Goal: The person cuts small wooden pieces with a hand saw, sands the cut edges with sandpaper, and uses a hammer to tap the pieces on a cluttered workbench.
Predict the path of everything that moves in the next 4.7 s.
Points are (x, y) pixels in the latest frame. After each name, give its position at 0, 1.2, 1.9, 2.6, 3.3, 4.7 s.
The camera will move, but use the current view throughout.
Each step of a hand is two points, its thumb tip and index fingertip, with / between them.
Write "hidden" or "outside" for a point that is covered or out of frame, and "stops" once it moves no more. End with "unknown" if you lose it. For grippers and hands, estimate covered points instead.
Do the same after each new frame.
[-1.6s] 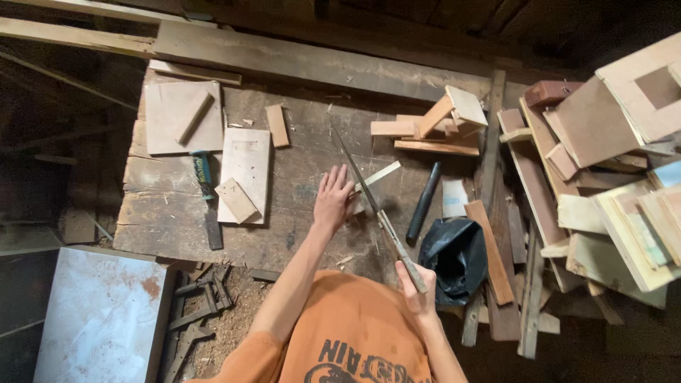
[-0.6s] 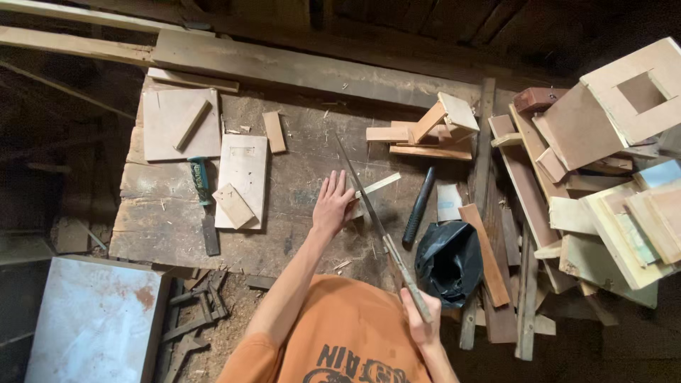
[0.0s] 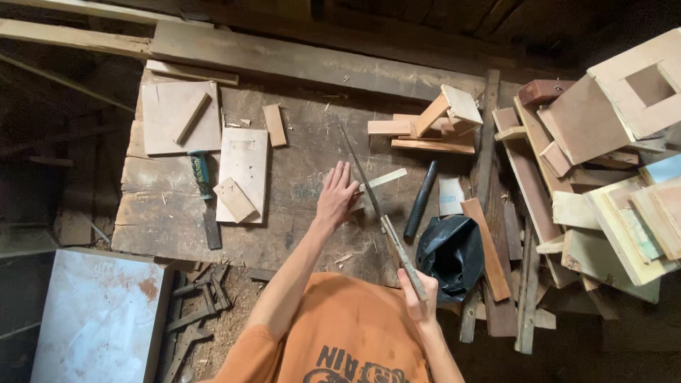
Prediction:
hand saw with wooden handle: (381, 216) (386, 226) (385, 228) (383, 221) (377, 210) (387, 230)

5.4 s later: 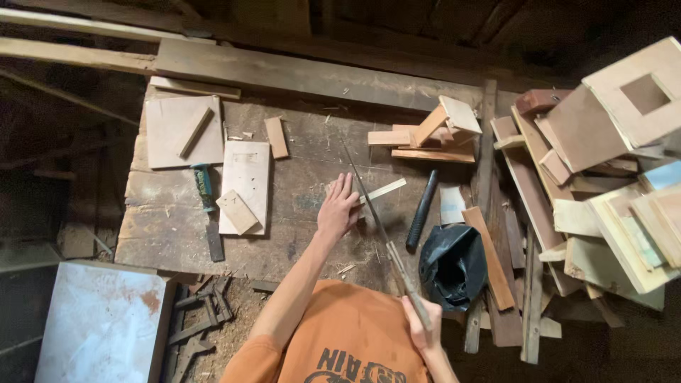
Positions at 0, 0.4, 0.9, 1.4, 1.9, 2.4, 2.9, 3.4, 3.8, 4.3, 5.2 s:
hand saw with wooden handle: (387, 240) (387, 242) (381, 225) (377, 219) (379, 232) (386, 239) (384, 232) (378, 217) (375, 215) (375, 210) (387, 237)
right hand: (404, 289)/(400, 290) (403, 286)/(400, 294) (402, 279)/(402, 291) (394, 275)/(395, 284) (395, 283)/(395, 292) (404, 290)/(401, 299) (401, 289)/(400, 301) (398, 270)/(400, 282) (396, 271)/(396, 283) (395, 267)/(398, 282) (409, 287)/(408, 289)

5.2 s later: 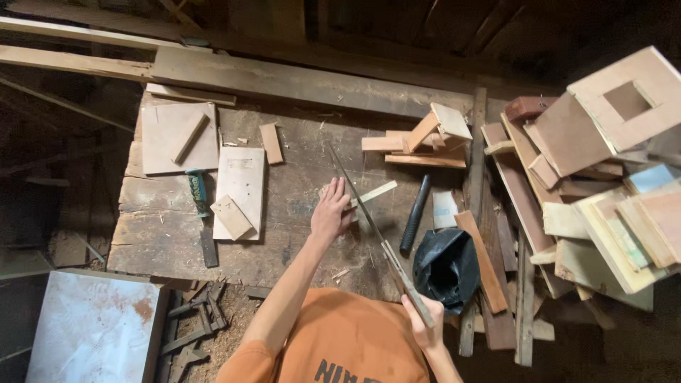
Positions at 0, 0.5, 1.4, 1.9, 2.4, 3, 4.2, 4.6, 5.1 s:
hand saw with wooden handle: (383, 240) (380, 228) (376, 224) (378, 229) (383, 245) (371, 217) (375, 222) (378, 228) (374, 219)
right hand: (405, 290)/(405, 292) (398, 283)/(400, 296) (390, 276)/(393, 289) (397, 288)/(396, 294) (398, 293)/(396, 296) (394, 279)/(396, 291) stops

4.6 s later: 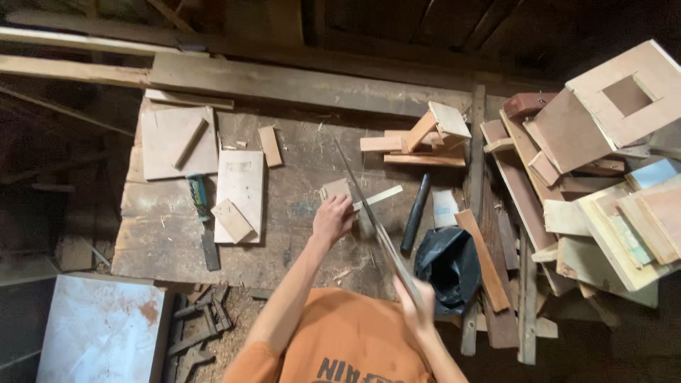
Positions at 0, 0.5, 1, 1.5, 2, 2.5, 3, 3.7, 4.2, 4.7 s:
hand saw with wooden handle: (379, 227) (375, 217) (387, 235) (380, 235) (385, 242) (382, 237) (374, 221) (383, 235) (377, 223) (373, 216)
right hand: (398, 280)/(399, 287) (397, 276)/(400, 288) (411, 293)/(411, 299) (396, 284)/(397, 292) (402, 289)/(401, 298) (398, 281)/(401, 290) (397, 281)/(399, 291) (402, 287)/(403, 295) (403, 282)/(406, 292) (398, 274)/(403, 286)

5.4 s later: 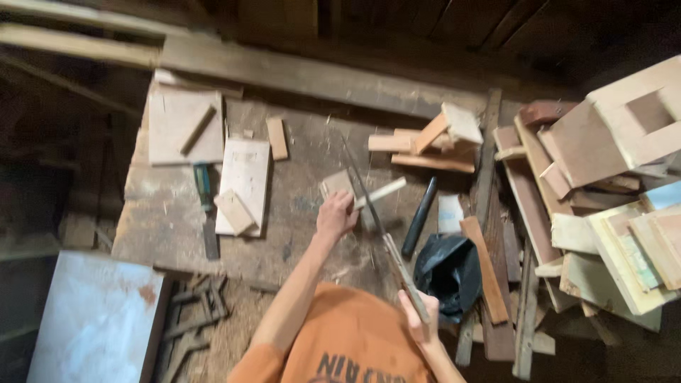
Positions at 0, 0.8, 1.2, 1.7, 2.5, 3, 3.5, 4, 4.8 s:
hand saw with wooden handle: (385, 236) (389, 249) (389, 248) (389, 241) (389, 248) (383, 235) (375, 217) (383, 233) (383, 224)
thin pale-edged wooden strip: (380, 193) (378, 192) (378, 188) (377, 190) (375, 186) (373, 190) (374, 191) (368, 184) (370, 180)
right hand: (404, 290)/(404, 300) (408, 306)/(410, 317) (407, 304)/(406, 312) (408, 293)/(407, 302) (409, 302)/(409, 311) (404, 291)/(404, 298) (399, 276)/(401, 287) (407, 289)/(408, 297) (407, 287)/(403, 291)

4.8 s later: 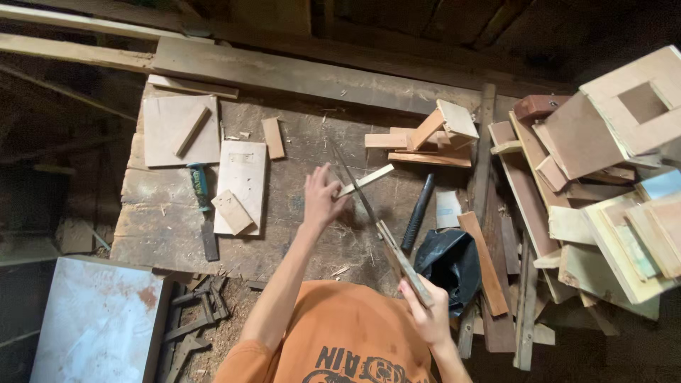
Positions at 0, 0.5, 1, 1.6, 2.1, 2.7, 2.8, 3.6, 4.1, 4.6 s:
hand saw with wooden handle: (379, 222) (418, 220) (412, 224) (418, 227) (419, 234) (417, 232) (417, 232) (415, 231) (383, 223) (375, 221)
thin pale-edged wooden strip: (365, 180) (360, 173) (359, 170) (355, 176) (361, 199) (365, 204) (369, 206) (370, 187) stops
left hand: (349, 197)/(339, 195) (346, 195)/(344, 190) (355, 190)/(356, 194) (354, 199)/(352, 206) (372, 219)/(371, 216) (352, 207)/(376, 218) (352, 209)/(378, 220) (362, 213)/(360, 202) (354, 204)/(348, 196) (351, 202)/(347, 195)
right hand: (404, 284)/(401, 288) (437, 299)/(429, 297) (430, 303)/(421, 300) (428, 303)/(419, 303) (425, 309)/(418, 307) (424, 305)/(417, 304) (424, 305)/(416, 303) (431, 307)/(424, 305) (403, 281)/(403, 285) (395, 275)/(399, 282)

